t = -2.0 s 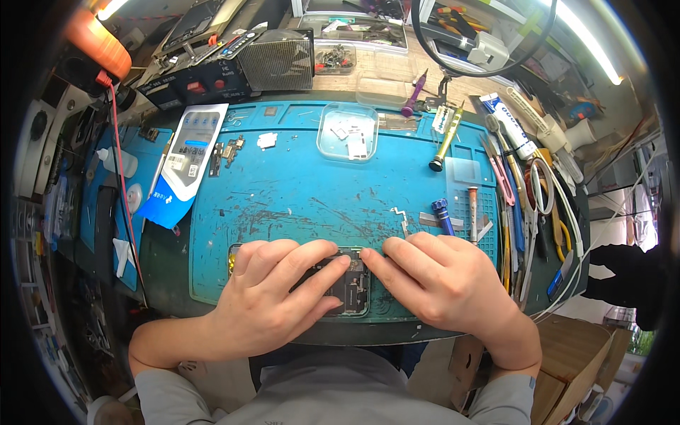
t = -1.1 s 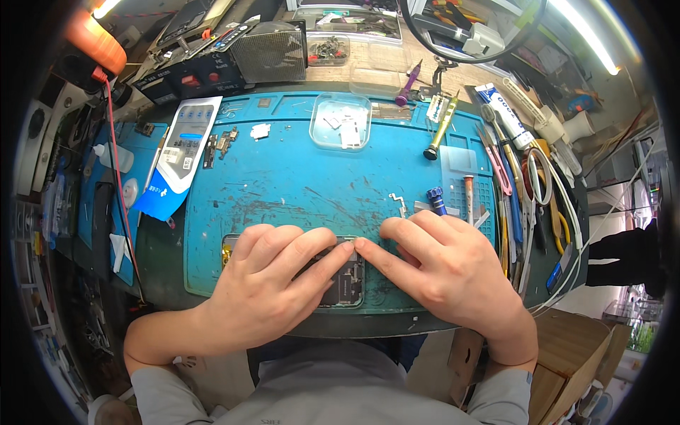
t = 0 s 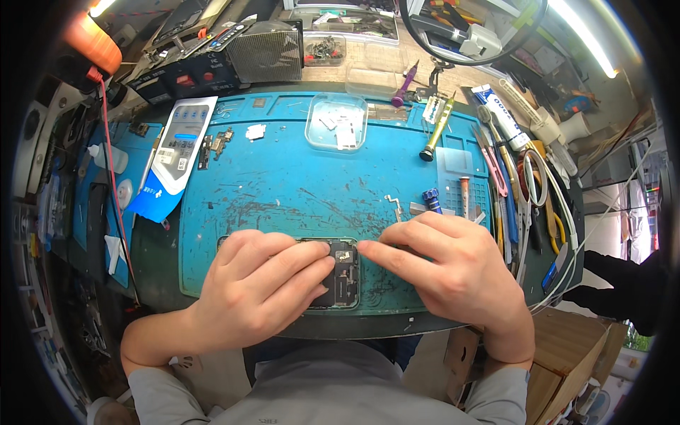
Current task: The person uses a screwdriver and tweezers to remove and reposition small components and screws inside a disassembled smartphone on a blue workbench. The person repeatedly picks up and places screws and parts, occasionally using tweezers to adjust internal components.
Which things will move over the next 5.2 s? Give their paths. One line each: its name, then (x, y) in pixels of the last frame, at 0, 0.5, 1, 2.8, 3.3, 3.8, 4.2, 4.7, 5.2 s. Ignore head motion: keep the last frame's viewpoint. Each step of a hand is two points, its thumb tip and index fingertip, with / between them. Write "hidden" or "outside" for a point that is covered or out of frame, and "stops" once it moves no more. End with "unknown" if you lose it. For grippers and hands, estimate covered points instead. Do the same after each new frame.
left hand: (308, 290)/(327, 259) (310, 300)/(328, 270) (312, 295)/(329, 265) (307, 285)/(326, 262) (292, 281)/(322, 244) (297, 278)/(313, 248) (317, 295)/(326, 261) stops
right hand: (403, 272)/(375, 245) (398, 279)/(365, 259) (399, 280)/(367, 258) (395, 281)/(369, 261) (394, 281)/(353, 265) (397, 287)/(349, 264) (398, 289)/(351, 265) (398, 289)/(353, 263) (396, 286)/(361, 266)

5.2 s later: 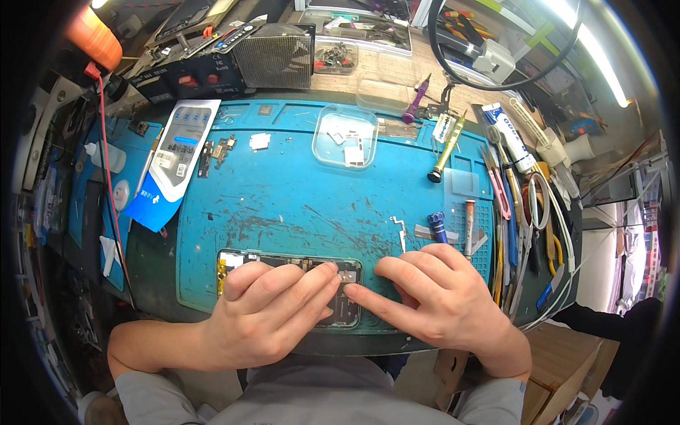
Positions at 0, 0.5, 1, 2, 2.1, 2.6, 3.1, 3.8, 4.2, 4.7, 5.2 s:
blue precision screwdriver: (440, 237) (440, 237) (440, 237) (440, 237) (440, 237) (440, 237) (447, 251) (421, 273) (421, 270) (423, 270) (433, 270)
silver screwdriver with orange cap: (469, 229) (469, 229) (469, 229) (482, 257) (462, 261) (478, 231) (479, 224) stops
left hand: (317, 309)/(326, 280) (325, 314)/(325, 286) (337, 334)/(327, 283) (330, 324)/(326, 278) (332, 324)/(327, 279) (331, 324)/(325, 280) (331, 326)/(325, 281) (329, 326)/(324, 281) (332, 332)/(326, 280) stops
right hand: (395, 304)/(362, 284) (397, 304)/(374, 282) (399, 303)/(374, 281) (480, 249)/(492, 222) (456, 266)/(492, 208) (466, 243)/(478, 208) (447, 263)/(455, 241) (400, 272)/(460, 207) (394, 271)/(444, 208) (390, 270)/(441, 209) (399, 269)/(466, 203)

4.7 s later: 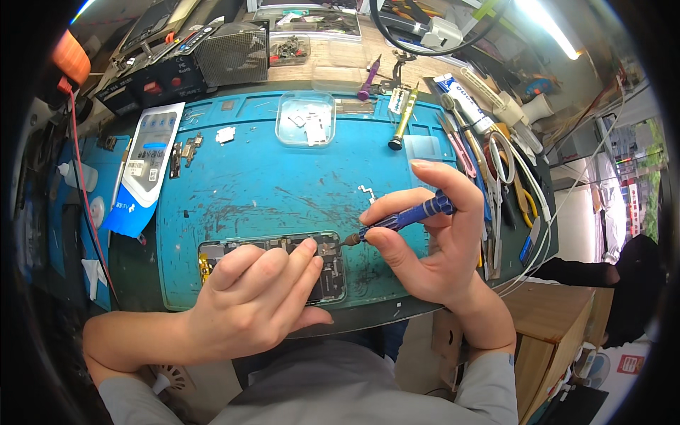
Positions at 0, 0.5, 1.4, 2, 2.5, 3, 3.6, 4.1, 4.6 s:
blue precision screwdriver: (397, 221) (406, 220) (398, 236) (392, 251) (385, 246) (353, 241) (343, 250) (335, 257) (350, 240)
left hand: (323, 316)/(306, 260) (323, 315)/(305, 260) (320, 308)/(305, 262) (313, 300)/(317, 257) (303, 294)/(316, 258) (298, 293)/(313, 260) (298, 294)/(300, 269) (292, 299)/(300, 271) (294, 292)/(299, 275)
right hand: (367, 236)/(405, 165) (376, 233)/(428, 158) (371, 251)/(408, 182) (363, 265)/(395, 207) (354, 263)/(383, 191) (346, 248)/(318, 186) (334, 258)/(319, 193) (330, 279)/(294, 257) (339, 268)/(304, 230)

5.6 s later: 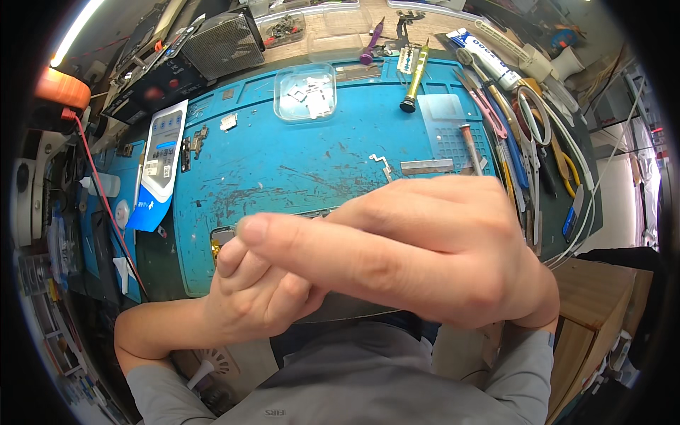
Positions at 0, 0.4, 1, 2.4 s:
blue precision screwdriver: (348, 229) (347, 234) (463, 161) (449, 195)
left hand: (320, 269)/(319, 249) (319, 269)/(316, 249) (322, 272)/(308, 260) (326, 276)/(309, 266)
right hand: (343, 269)/(285, 232) (346, 269)/(284, 227) (420, 185)/(449, 52) (472, 175)/(479, 141)

